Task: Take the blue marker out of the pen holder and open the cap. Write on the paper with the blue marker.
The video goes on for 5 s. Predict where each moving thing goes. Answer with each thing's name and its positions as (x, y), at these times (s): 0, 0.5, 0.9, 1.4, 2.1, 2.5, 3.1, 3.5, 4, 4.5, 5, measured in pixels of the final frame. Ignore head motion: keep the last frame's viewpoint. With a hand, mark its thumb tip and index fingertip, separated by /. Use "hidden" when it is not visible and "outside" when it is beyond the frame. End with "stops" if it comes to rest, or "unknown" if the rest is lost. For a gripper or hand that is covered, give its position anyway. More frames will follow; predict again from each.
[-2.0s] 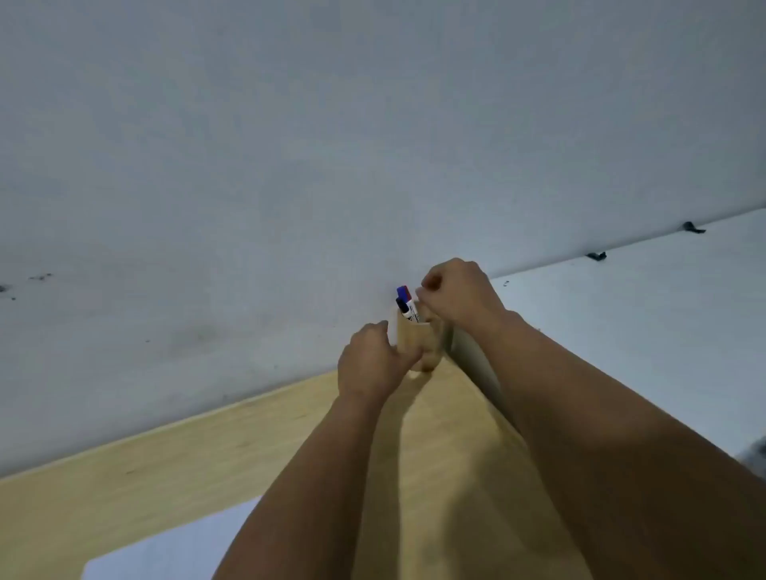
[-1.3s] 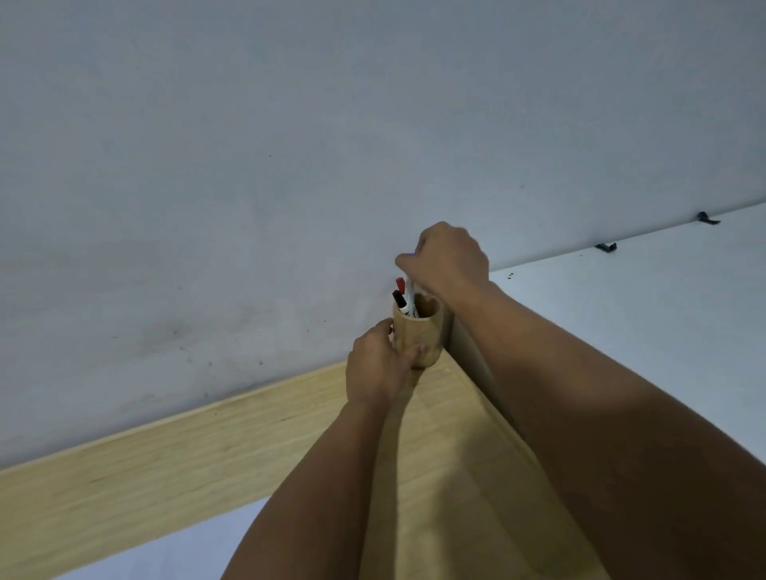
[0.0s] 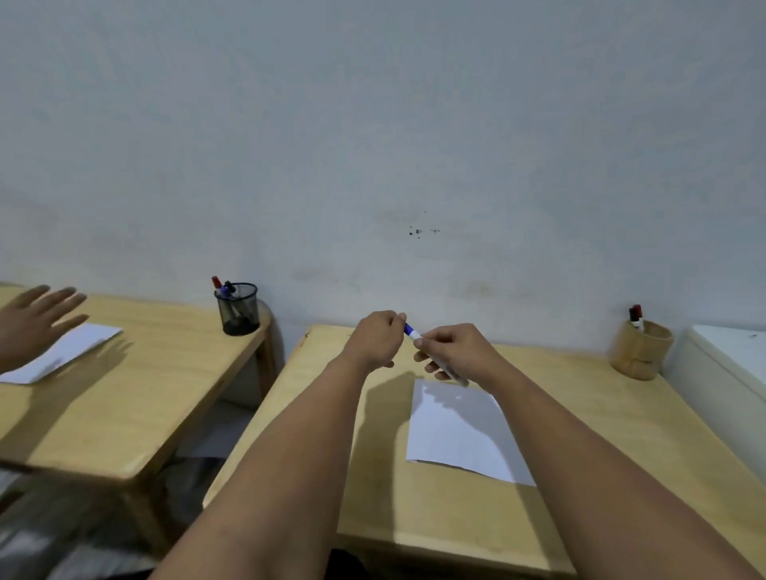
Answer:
blue marker with white barrel: (438, 358) (455, 366) (489, 334) (473, 392) (464, 361) (447, 372) (445, 375) (442, 372) (453, 347) (446, 361) (458, 363)
blue marker cap: (407, 328) hidden hidden hidden (389, 379) (389, 379) (389, 379) (389, 379) (389, 380) (415, 339) (432, 341)
left hand: (399, 314)/(401, 338) (384, 334)/(376, 344) (390, 371)/(380, 367) (404, 393)/(392, 385) (424, 440)/(414, 401) (420, 440)/(417, 400) (431, 457)/(411, 396) (431, 456)/(411, 396) (396, 378)/(395, 364) (410, 333)/(413, 335) (424, 333)/(428, 337)
right hand: (417, 344)/(417, 348) (453, 350)/(447, 345) (472, 337)/(474, 339) (456, 391)/(464, 377) (449, 351)/(443, 353) (421, 361)/(427, 381) (426, 374)/(424, 388) (424, 377)/(425, 390) (429, 349)/(433, 346) (442, 359)/(442, 352) (452, 362)/(447, 354)

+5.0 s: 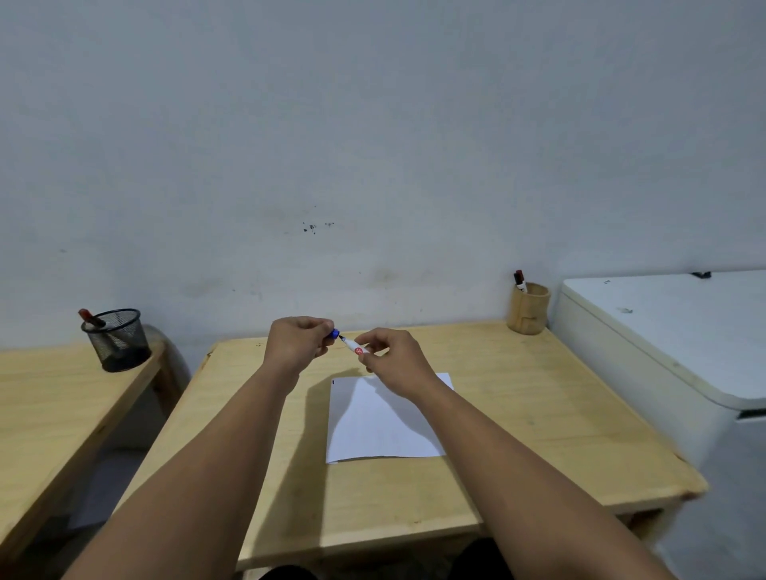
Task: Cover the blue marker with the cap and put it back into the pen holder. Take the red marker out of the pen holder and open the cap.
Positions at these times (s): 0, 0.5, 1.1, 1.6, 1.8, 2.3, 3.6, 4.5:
blue marker with white barrel: (361, 350) (433, 344) (575, 266) (529, 282) hidden hidden (523, 290) (523, 290)
blue marker cap: (334, 334) (417, 332) (578, 236) (525, 267) hidden hidden (517, 276) (517, 276)
red marker with white barrel: (524, 286) (524, 286) (524, 286) (524, 286) (525, 285) (527, 283) (405, 304) (380, 340)
red marker cap: (519, 275) (519, 275) (519, 275) (519, 275) (520, 274) (522, 270) hidden (310, 369)
left hand: (327, 328)/(331, 331) (413, 326)/(417, 328) (524, 290)/(506, 279) (542, 309)/(520, 293) (538, 310)/(516, 294) (539, 310)/(514, 294) (309, 311)/(297, 333) (311, 386)/(302, 370)
right hand: (359, 351)/(354, 345) (427, 345)/(423, 337) (573, 254)/(574, 246) (522, 272)/(522, 270) (520, 273)/(517, 283) (522, 275)/(521, 275) (405, 294)/(395, 293) (361, 338)/(352, 351)

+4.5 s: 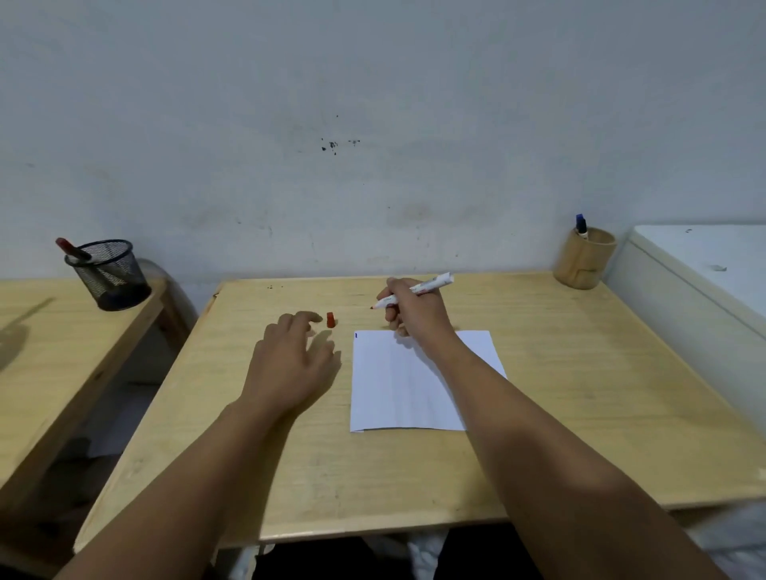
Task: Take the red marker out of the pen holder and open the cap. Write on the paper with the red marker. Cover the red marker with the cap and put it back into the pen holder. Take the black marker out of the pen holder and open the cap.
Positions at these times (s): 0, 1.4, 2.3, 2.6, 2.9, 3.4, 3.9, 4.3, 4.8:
red marker with white barrel: (414, 291) (389, 316) (417, 311) (415, 308) (449, 297) (638, 218) (587, 229) stops
red marker cap: (330, 319) (330, 319) (362, 291) (393, 286) (437, 283) (664, 188) (586, 215) stops
black marker with white barrel: (584, 237) (584, 237) (584, 237) (584, 237) (584, 237) (584, 237) (584, 237) (603, 224) (572, 227)
black marker cap: (582, 226) (582, 226) (582, 226) (582, 226) (582, 226) (582, 226) (582, 226) (606, 202) (562, 197)
left hand: (332, 341)/(321, 320) (373, 415)/(342, 343) (358, 284)/(360, 289) (392, 275)/(394, 283) (441, 275)/(441, 284) (587, 254)/(554, 220) (614, 268)/(585, 243) (606, 271)/(569, 239) (531, 212)/(511, 246)
right hand: (392, 287)/(381, 303) (364, 324)/(369, 338) (415, 309)/(405, 295) (418, 313)/(412, 298) (451, 303)/(449, 293) (652, 206)/(658, 202) (596, 217)/(603, 226) (602, 204)/(601, 213) (573, 206)/(562, 212)

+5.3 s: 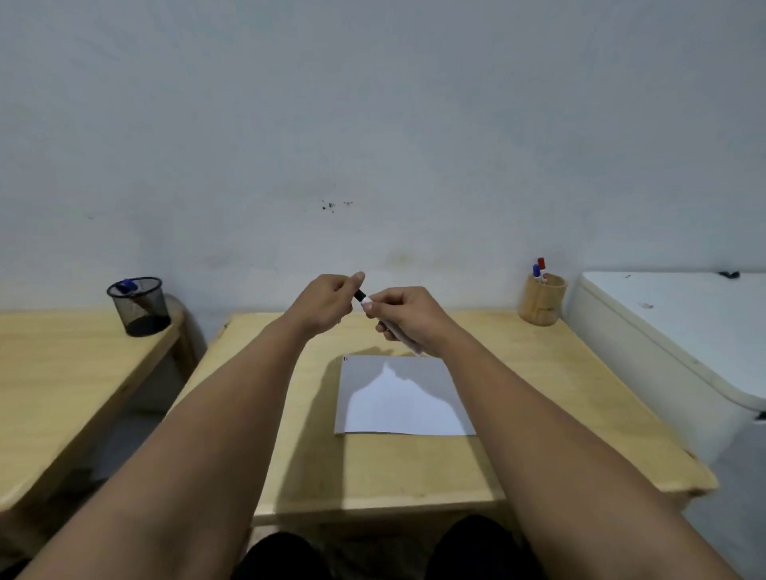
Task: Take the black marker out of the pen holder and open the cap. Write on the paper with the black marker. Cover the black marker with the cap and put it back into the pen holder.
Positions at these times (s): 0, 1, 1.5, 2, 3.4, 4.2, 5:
black marker with white barrel: (391, 326) (406, 308) (382, 331) (377, 345) (392, 321) (383, 313) (570, 245)
black marker cap: (360, 295) (319, 346) (319, 348) (319, 348) (324, 344) (365, 302) (584, 214)
left hand: (360, 271)/(358, 305) (328, 347)/(316, 341) (345, 395)/(322, 355) (351, 421)/(328, 366) (321, 345)/(327, 341) (361, 293)/(365, 298) (514, 299)/(495, 274)
right hand: (367, 309)/(365, 311) (383, 294)/(382, 305) (356, 325)/(361, 341) (359, 346)/(364, 362) (387, 301)/(376, 295) (381, 317)/(371, 309) (572, 233)/(581, 228)

